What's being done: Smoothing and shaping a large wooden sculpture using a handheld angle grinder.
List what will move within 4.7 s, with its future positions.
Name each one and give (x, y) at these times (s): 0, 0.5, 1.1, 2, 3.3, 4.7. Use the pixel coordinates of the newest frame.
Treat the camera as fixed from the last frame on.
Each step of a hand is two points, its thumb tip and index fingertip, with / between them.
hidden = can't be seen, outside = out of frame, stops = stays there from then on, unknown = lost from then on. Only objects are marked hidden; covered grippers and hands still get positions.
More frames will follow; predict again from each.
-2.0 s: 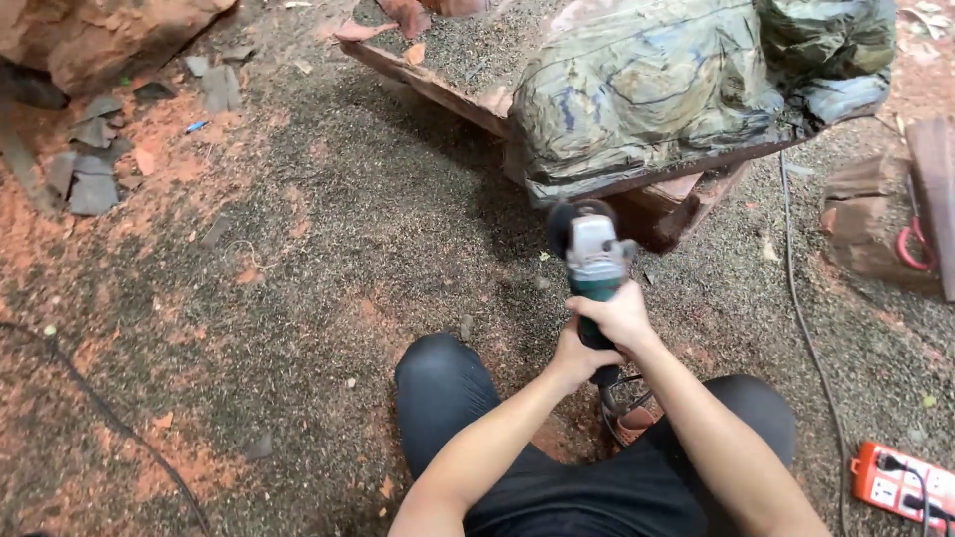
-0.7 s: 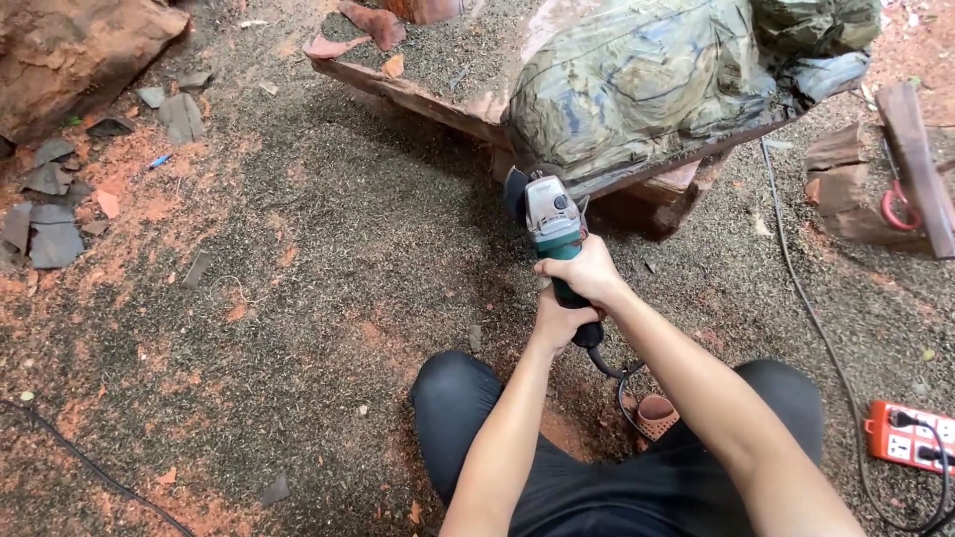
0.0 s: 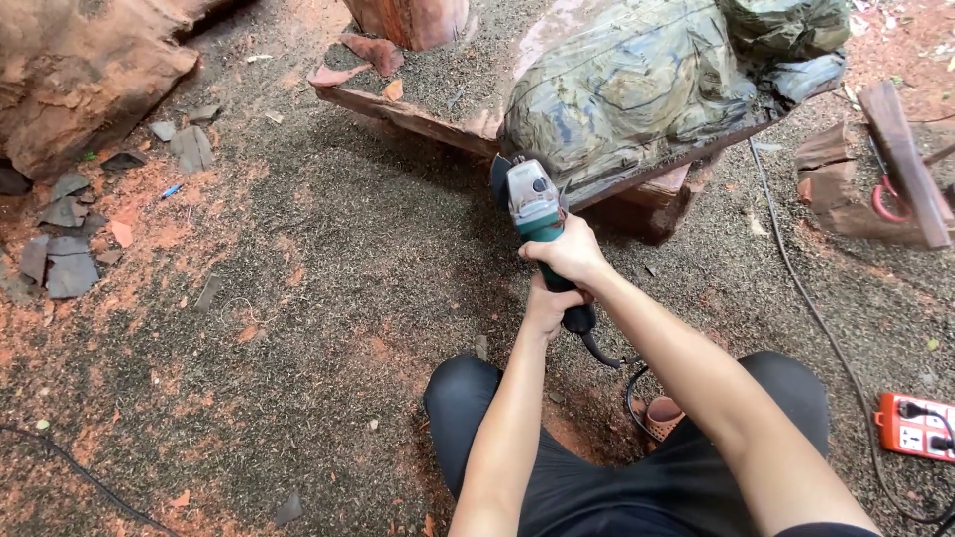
teal and silver angle grinder: (542, 227) (549, 204) (566, 190) (582, 228) (567, 247) (541, 275)
left hand: (596, 301)/(581, 275) (598, 282)/(584, 259) (603, 280)/(587, 256) (621, 300)/(605, 271) (599, 306)/(580, 282) (593, 343)/(581, 320)
right hand: (514, 254)/(535, 236) (523, 230)/(541, 220) (541, 220)/(552, 217) (560, 249)/(573, 236) (547, 268)/(556, 250) (517, 301)/(533, 288)

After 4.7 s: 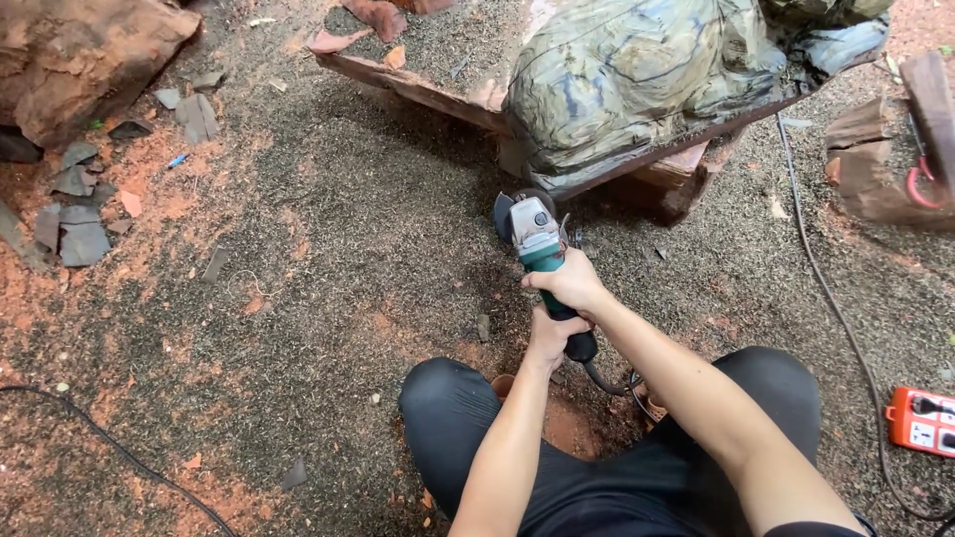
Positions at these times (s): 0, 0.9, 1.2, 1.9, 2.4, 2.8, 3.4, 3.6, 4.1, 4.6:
teal and silver angle grinder: (543, 257) (554, 255) (560, 250) (526, 244) (527, 236) (528, 238) (528, 227) (532, 221) stops
left hand: (594, 330)/(583, 305) (598, 331)/(588, 307) (598, 330)/(586, 306) (583, 318)/(569, 291) (580, 310)/(569, 285) (578, 308)/(569, 287) (574, 297)/(566, 277) (573, 299)/(567, 275) (571, 293)/(565, 273) (571, 288)/(564, 270)
right hand: (517, 284)/(534, 270) (526, 280)/(542, 272) (528, 277)/(544, 272) (502, 275)/(523, 260) (503, 261)/(525, 250) (507, 263)/(526, 254) (503, 251)/(524, 241) (505, 248)/(526, 239) stops

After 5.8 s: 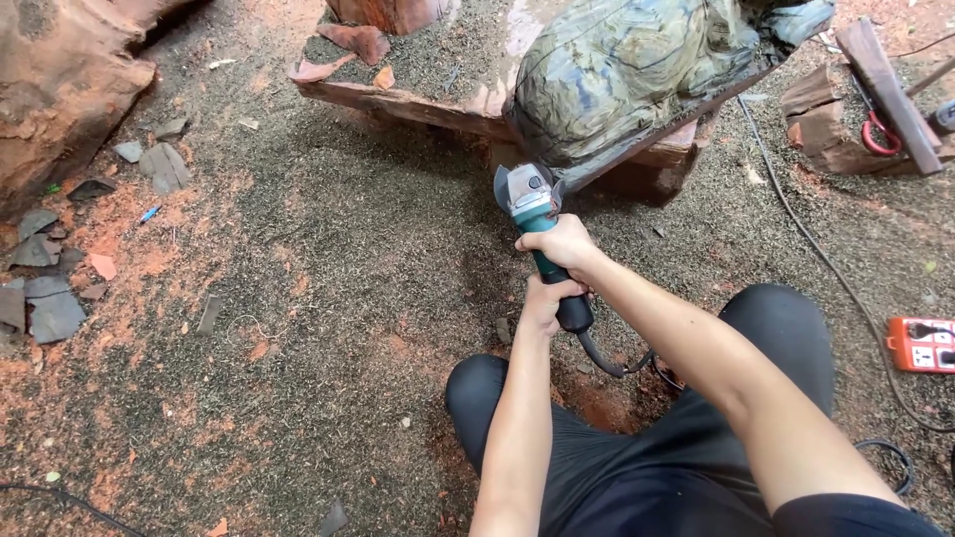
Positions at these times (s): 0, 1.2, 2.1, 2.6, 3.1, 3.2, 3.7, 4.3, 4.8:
teal and silver angle grinder: (536, 219) (560, 239) (573, 237) (565, 244) (570, 234) (566, 236) (567, 240) (567, 240) (575, 236)
left hand: (591, 289)/(579, 271) (617, 306)/(599, 282) (622, 302)/(602, 277) (628, 309)/(609, 281) (621, 301)/(601, 273) (616, 300)/(597, 274) (619, 304)/(599, 279) (623, 303)/(606, 278) (622, 297)/(597, 276)
right hand: (514, 252)/(534, 242) (538, 265)/(554, 254) (553, 263)/(566, 251) (547, 269)/(562, 253) (551, 260)/(563, 245) (551, 261)/(562, 246) (552, 263)/(564, 250) stops

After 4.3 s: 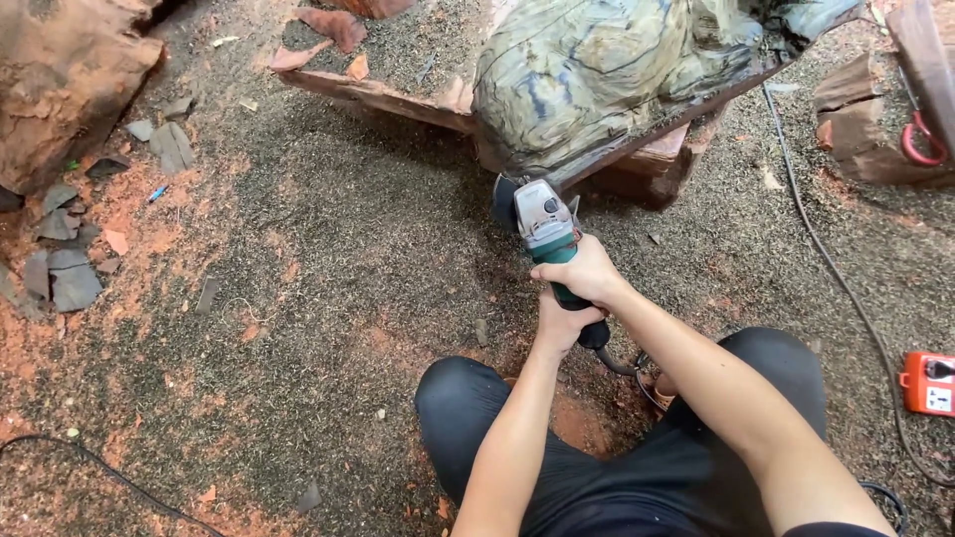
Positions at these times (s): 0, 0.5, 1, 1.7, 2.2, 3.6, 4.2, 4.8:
teal and silver angle grinder: (552, 246) (560, 243) (558, 243) (521, 235) (502, 219) (570, 249) (591, 240) (539, 268)
left hand: (607, 316)/(593, 288) (607, 309)/(585, 284) (603, 306)/(578, 280) (576, 310)/(562, 282) (562, 302)/(547, 273) (618, 310)/(596, 289) (624, 306)/(595, 278) (599, 331)/(582, 306)
right hand: (527, 276)/(544, 257) (533, 276)/(548, 259) (534, 274)/(546, 251) (490, 266)/(513, 246) (472, 253)/(498, 235) (545, 275)/(562, 265) (558, 269)/(574, 246) (519, 295)/(534, 283)

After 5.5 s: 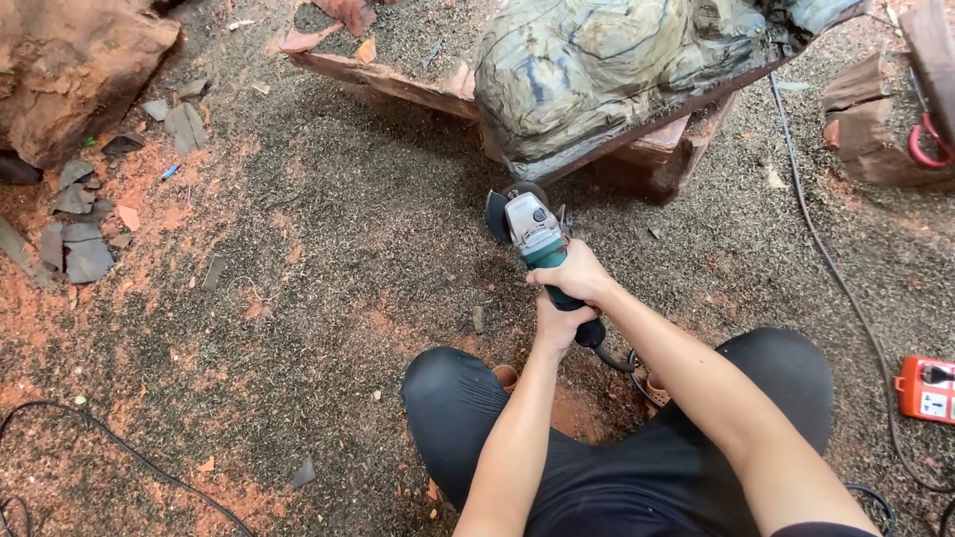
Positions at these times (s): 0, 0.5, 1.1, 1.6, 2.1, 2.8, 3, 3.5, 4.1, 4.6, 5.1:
teal and silver angle grinder: (545, 254) (552, 248) (560, 245) (550, 247) (520, 241) (517, 231) (516, 231) (516, 228) (517, 224) (521, 222) (509, 217)
left hand: (601, 315)/(584, 289) (607, 311)/(588, 286) (611, 310)/(592, 283) (605, 311)/(587, 283) (583, 309)/(569, 284) (571, 307)/(559, 284) (571, 307)/(558, 282) (573, 302)/(560, 278) (571, 300)/(559, 276) (573, 299)/(561, 271) (567, 292)/(554, 268)
right hand: (521, 279)/(536, 264) (527, 273)/(543, 262) (535, 270)/(551, 259) (527, 275)/(542, 259) (495, 274)/(518, 255) (489, 261)/(509, 256) (489, 261)/(507, 256) (490, 257)/(508, 252) (488, 253)/(503, 251) (493, 251)/(514, 241) (486, 248)/(507, 236)

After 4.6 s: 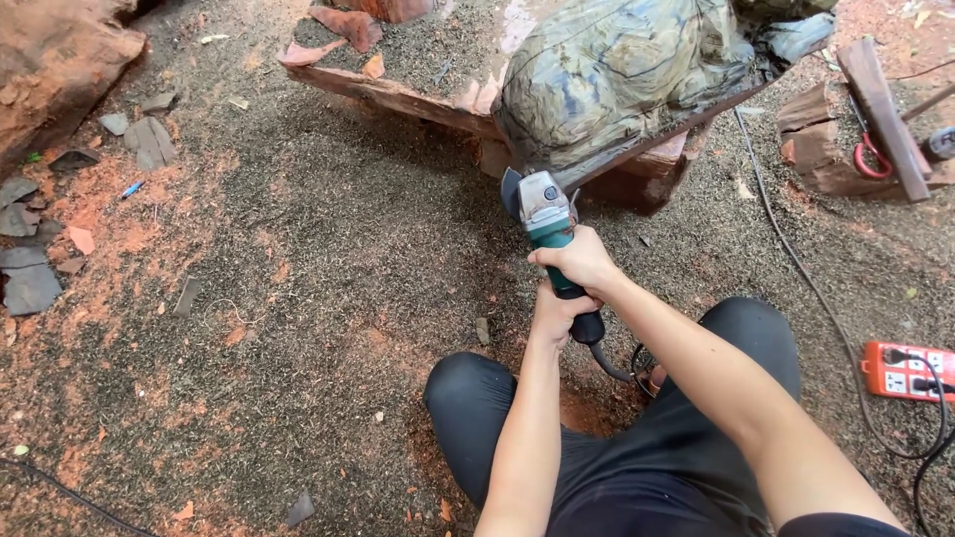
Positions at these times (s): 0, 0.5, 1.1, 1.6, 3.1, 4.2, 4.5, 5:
teal and silver angle grinder: (551, 231) (538, 227) (567, 233) (557, 242) (570, 245) (553, 266) (564, 264) (578, 257)
left hand: (605, 307)/(590, 280) (601, 300)/(585, 277) (618, 309)/(602, 280) (619, 312)/(602, 288) (623, 315)/(608, 291) (609, 324)/(588, 304) (611, 323)/(590, 302) (617, 317)/(594, 296)
right hand: (526, 260)/(544, 250) (516, 258)/(533, 247) (540, 260)/(558, 251) (539, 273)/(553, 259) (553, 270)/(567, 263) (540, 290)/(552, 282) (548, 288)/(561, 279) (562, 281)/(571, 266)

